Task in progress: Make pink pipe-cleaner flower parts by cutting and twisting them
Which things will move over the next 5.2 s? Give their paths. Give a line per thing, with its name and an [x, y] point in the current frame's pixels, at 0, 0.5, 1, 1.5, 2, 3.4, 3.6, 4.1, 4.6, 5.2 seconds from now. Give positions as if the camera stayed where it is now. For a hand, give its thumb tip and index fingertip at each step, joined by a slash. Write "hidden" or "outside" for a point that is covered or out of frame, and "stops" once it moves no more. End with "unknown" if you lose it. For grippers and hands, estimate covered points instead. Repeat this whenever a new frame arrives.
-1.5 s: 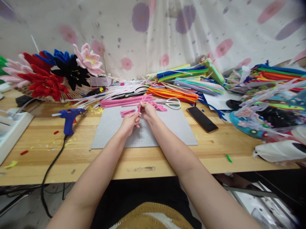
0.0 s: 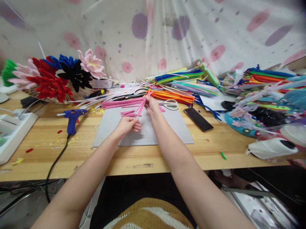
pink pipe-cleaner petal: [143, 104] [140, 114] [137, 114] [137, 116] [134, 119] [135, 112] [135, 116] [131, 118] [135, 112] [133, 115]
left hand: [138, 117]/[139, 122] [142, 107]/[144, 111] [140, 110]/[141, 114] [140, 110]/[139, 114] [135, 112]/[137, 115] [136, 113]/[135, 115] [136, 112]/[136, 114] [134, 113]/[135, 112] [138, 115]/[136, 117] [132, 111]/[132, 113]
right hand: [144, 95]/[147, 98] [137, 101]/[141, 105] [136, 102]/[139, 105] [134, 105]/[139, 109] [137, 108]/[137, 110] [136, 111]/[137, 112] [136, 109]/[136, 105] [135, 111]/[137, 111] [136, 111]/[138, 113] [135, 109]/[134, 112]

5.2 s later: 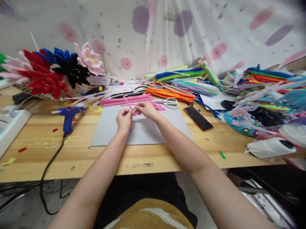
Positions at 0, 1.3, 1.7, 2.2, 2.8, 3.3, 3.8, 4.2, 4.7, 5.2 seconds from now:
pink pipe-cleaner petal: [132, 114] [136, 112] [137, 112] [134, 115] [134, 116] [132, 115] [132, 114] [137, 119] [139, 116] [140, 115]
left hand: [131, 110]/[131, 111] [137, 115]/[138, 117] [138, 118]/[139, 117] [133, 114]/[133, 117] [132, 113]/[131, 120] [128, 109]/[128, 116] [135, 110]/[139, 112] [140, 115]/[142, 117] [140, 118]/[142, 119] [141, 118]/[141, 119]
right hand: [134, 107]/[134, 110] [136, 112]/[134, 112] [137, 111]/[136, 113] [133, 117]/[134, 121] [132, 117]/[136, 123] [132, 116]/[135, 122] [131, 116]/[132, 122] [135, 112]/[135, 115] [136, 110]/[137, 113] [138, 113]/[136, 115]

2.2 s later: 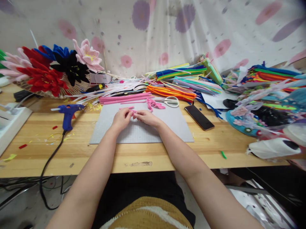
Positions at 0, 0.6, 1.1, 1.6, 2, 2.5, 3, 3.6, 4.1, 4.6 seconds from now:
pink pipe-cleaner petal: [133, 113] [134, 114] [132, 114] [132, 112] [137, 117] [139, 114] [140, 113] [140, 111] [142, 109] [139, 111]
left hand: [132, 112]/[133, 115] [132, 111]/[131, 118] [128, 107]/[128, 114] [135, 108]/[139, 110] [140, 113]/[142, 116] [139, 116]/[142, 118] [141, 116]/[141, 117] [139, 114]/[141, 114] [140, 116]/[137, 112] [138, 111]/[133, 111]
right hand: [133, 115]/[133, 119] [131, 115]/[136, 122] [132, 114]/[135, 120] [130, 114]/[132, 120] [135, 110]/[135, 113] [136, 108]/[137, 111] [138, 111]/[136, 113] [137, 110]/[141, 113] [138, 107]/[146, 112] [135, 109]/[141, 113]

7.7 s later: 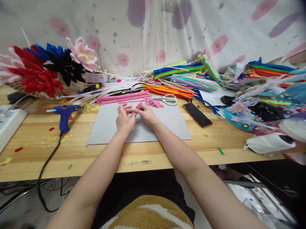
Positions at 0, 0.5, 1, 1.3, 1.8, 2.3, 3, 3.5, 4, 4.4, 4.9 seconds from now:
left hand: [135, 113]/[128, 105] [136, 115]/[134, 110] [137, 116]/[132, 110] [138, 114]/[127, 109] [136, 113]/[126, 109] [137, 113]/[130, 110] [134, 111]/[134, 110] [137, 112]/[135, 111] [135, 112]/[132, 110] [135, 112]/[131, 105] [138, 114]/[133, 103]

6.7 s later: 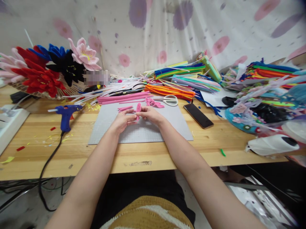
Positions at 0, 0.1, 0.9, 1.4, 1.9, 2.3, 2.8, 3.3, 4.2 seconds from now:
left hand: [138, 116]/[135, 110] [137, 116]/[135, 111] [138, 118]/[140, 115] [138, 118]/[140, 114] [138, 118]/[138, 114] [136, 114]/[135, 110] [135, 109]/[133, 111] [133, 108]/[130, 113] [133, 108]/[130, 115]

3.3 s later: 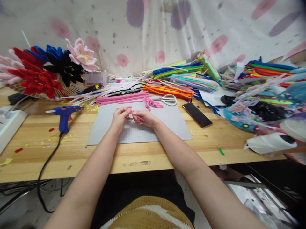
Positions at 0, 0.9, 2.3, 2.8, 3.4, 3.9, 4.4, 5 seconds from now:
pink pipe-cleaner petal: [136, 115] [134, 112] [128, 110] [129, 114] [131, 110] stops
right hand: [132, 113]/[137, 118] [136, 112]/[139, 118] [130, 114]/[129, 116] [128, 114]/[129, 116] [132, 114]/[133, 115] stops

